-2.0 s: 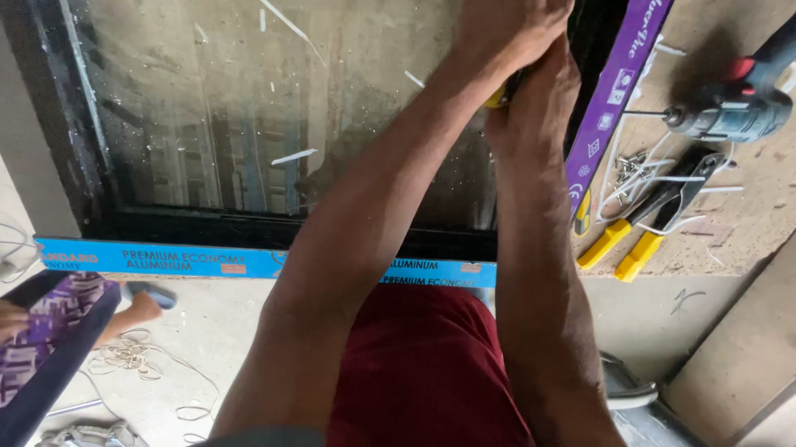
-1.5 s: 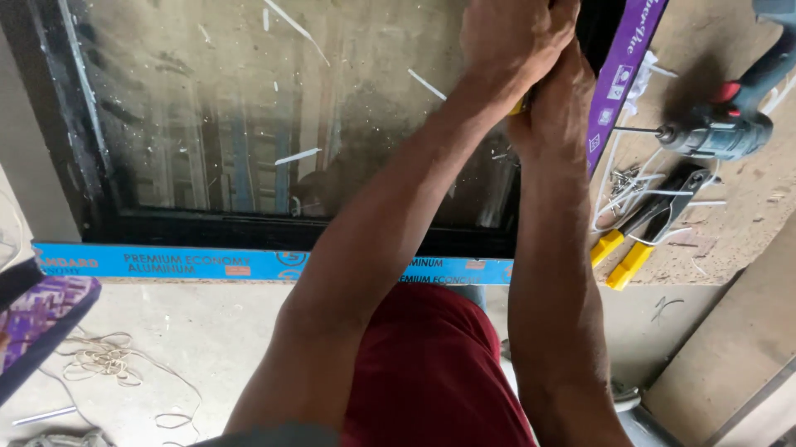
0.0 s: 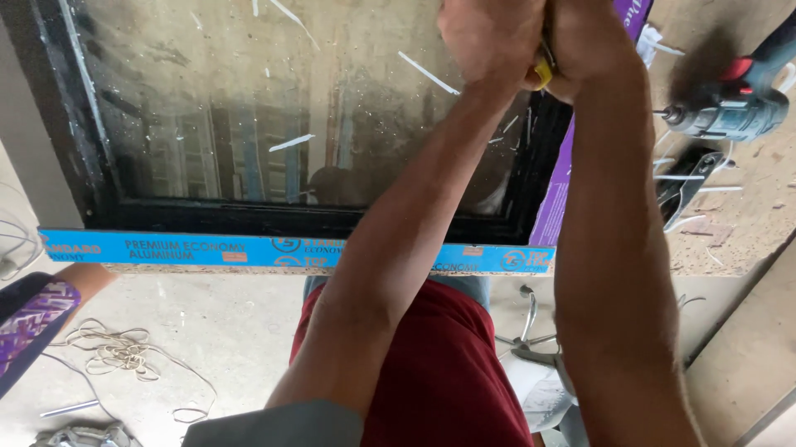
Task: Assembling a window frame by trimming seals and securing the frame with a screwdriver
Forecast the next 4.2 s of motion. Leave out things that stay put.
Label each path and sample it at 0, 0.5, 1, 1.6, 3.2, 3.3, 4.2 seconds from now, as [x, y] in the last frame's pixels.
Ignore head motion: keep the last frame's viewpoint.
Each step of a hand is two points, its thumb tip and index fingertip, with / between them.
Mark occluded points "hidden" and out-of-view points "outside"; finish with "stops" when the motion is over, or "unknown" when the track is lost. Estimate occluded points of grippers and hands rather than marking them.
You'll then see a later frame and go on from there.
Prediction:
yellow utility knife: [544, 67] [512, 90] [531, 77] [542, 83] hidden outside outside
left hand: outside/[516, 12] outside outside outside/[513, 5] [429, 268]/[413, 211] [424, 264]/[416, 204] [426, 272]/[414, 202]
right hand: [534, 16]/[515, 38] [554, 32]/[529, 18] outside/[543, 22] outside/[548, 27] unknown

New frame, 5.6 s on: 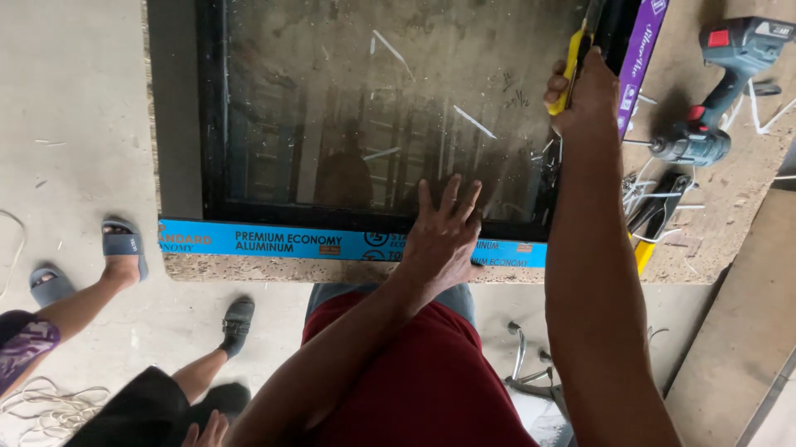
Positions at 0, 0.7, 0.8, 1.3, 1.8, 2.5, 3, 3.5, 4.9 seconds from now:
aluminum window frame with glass pane: [392, 93] [392, 93] [392, 93] [392, 93] [392, 93] [392, 93] [392, 93] [397, 64] [420, 49]
yellow utility knife: [576, 56] [510, 75] [429, 58] [539, 61] [478, 34] [317, 5] outside [322, 11] [323, 62]
left hand: [484, 272]/[472, 222] [487, 278]/[479, 223] [484, 265]/[475, 222] [481, 273]/[478, 216] [487, 272]/[494, 204] [311, 165]/[274, 134] [224, 119]/[157, 70] [201, 97]/[161, 71] [186, 91]/[172, 75]
right hand: [596, 46]/[570, 50] [527, 84]/[510, 42] [435, 88]/[440, 65] [560, 45]/[535, 52] [500, 17]/[472, 27] outside outside [332, 15]/[339, 31] [326, 63]/[331, 78]

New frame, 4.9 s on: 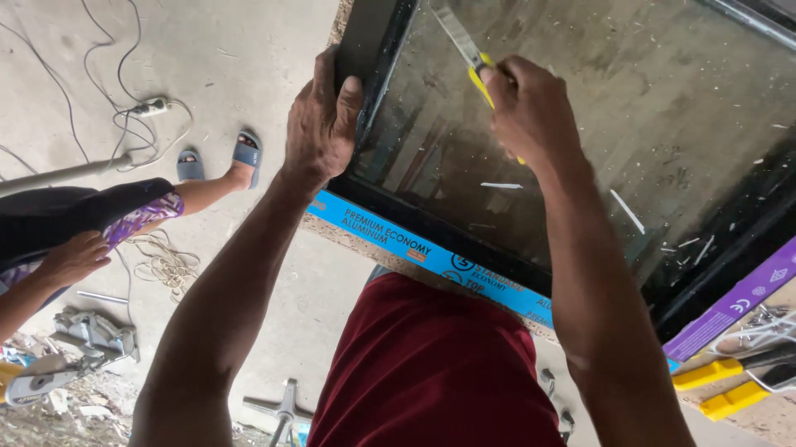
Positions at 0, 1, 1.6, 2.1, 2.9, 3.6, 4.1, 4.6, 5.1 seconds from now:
aluminum window frame with glass pane: [591, 106] [563, 131] [588, 124] [600, 145] [543, 126] [547, 119] [545, 122] [527, 118] [535, 109]
yellow utility knife: [481, 77] [403, 185] [788, 272] [757, 300] [747, 311] stops
left hand: [353, 80]/[345, 54] [350, 87]/[344, 50] [397, 102]/[337, 76] [428, 115]/[417, 54] outside outside [700, 4]/outside outside [759, 236]/[791, 213]
right hand: [484, 82]/[482, 94] [406, 200]/[424, 200] [763, 274]/[782, 261] [730, 311]/[777, 305] outside outside outside outside outside

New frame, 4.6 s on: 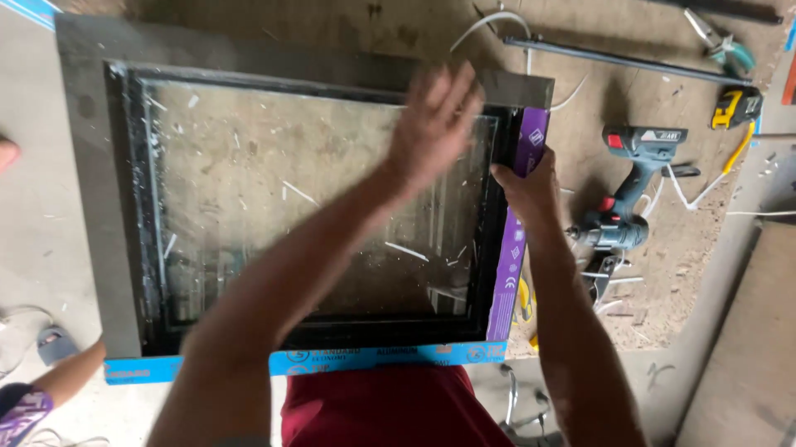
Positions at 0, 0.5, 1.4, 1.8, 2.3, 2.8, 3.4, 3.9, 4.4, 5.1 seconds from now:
aluminum window frame with glass pane: [317, 209] [312, 205] [334, 194] [325, 230] [301, 210] [280, 203] [274, 194] [287, 202] [311, 229] [310, 236]
left hand: [473, 119]/[475, 90] [491, 240]/[495, 220] [460, 312]/[463, 297] [268, 316]/[257, 330] [258, 326]/[220, 314] [245, 322]/[219, 310] [234, 322]/[214, 309] [287, 368]/[289, 357] [267, 373]/[271, 358] [279, 366]/[287, 361]
right hand: [494, 166]/[534, 148] [500, 171]/[527, 169] [502, 154]/[528, 150] [396, 207]/[403, 185] [217, 168]/[197, 115] [214, 130]/[162, 105] [183, 135]/[169, 117] [288, 328]/[280, 315] [345, 377]/[342, 341] [332, 378]/[335, 344]

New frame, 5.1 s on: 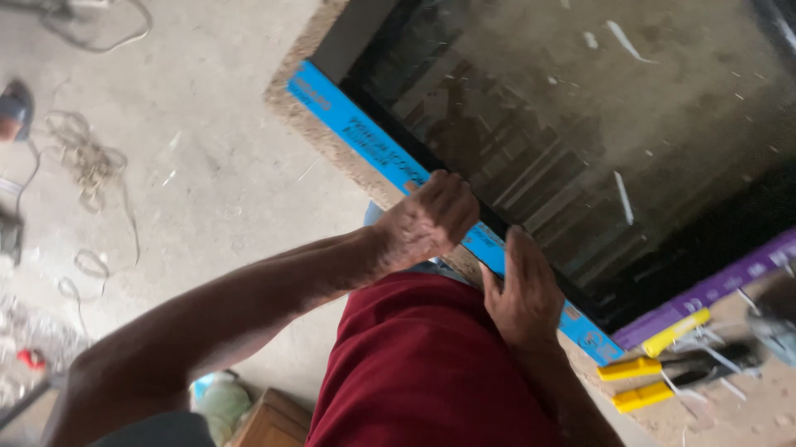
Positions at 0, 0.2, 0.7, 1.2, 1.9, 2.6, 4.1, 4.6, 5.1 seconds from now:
aluminum window frame with glass pane: [585, 106] [596, 119] [574, 100] [543, 104] [510, 138] [530, 151] [537, 200] [554, 199] [541, 173]
left hand: [463, 204]/[464, 207] [477, 215]/[481, 204] [573, 290]/[578, 284] [523, 289]/[546, 301] [472, 303]/[504, 305] [554, 400]/[544, 311] [538, 317]/[535, 290] [565, 301]/[542, 274] [549, 286]/[529, 277]
right hand: [479, 257]/[511, 229] [489, 264]/[526, 235] [642, 330]/[633, 313] [653, 341]/[605, 317] [575, 295]/[553, 278] [538, 311]/[549, 284] [665, 280]/[697, 259] [573, 323]/[588, 272] [571, 284]/[556, 268]

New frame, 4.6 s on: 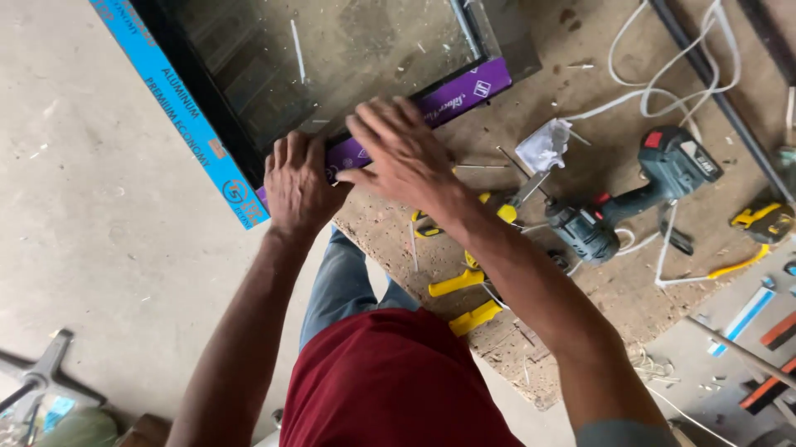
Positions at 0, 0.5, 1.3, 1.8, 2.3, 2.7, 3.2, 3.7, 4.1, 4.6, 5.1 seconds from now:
aluminum window frame with glass pane: [317, 43] [320, 48] [326, 46] [329, 43] [327, 49] [330, 44] [314, 59] [314, 59] [317, 62] [323, 47] [325, 55]
left hand: [356, 177]/[325, 139] [352, 174]/[322, 152] [400, 136]/[390, 117] [399, 134]/[390, 115] [446, 112]/[444, 98] [408, 143]/[398, 108] [362, 134]/[360, 117] [357, 125]/[362, 123] [370, 120]/[362, 123] [368, 142]/[367, 132] [348, 171]/[323, 141]
right hand: [341, 174]/[356, 122] [370, 167]/[333, 128] [424, 142]/[406, 96] [451, 122]/[436, 74] [461, 114]/[465, 87] [447, 124]/[442, 76] [504, 46]/[510, 39] [488, 21]/[479, 12] [419, 120]/[413, 84] [419, 133]/[396, 107] [495, 122]/[492, 92]

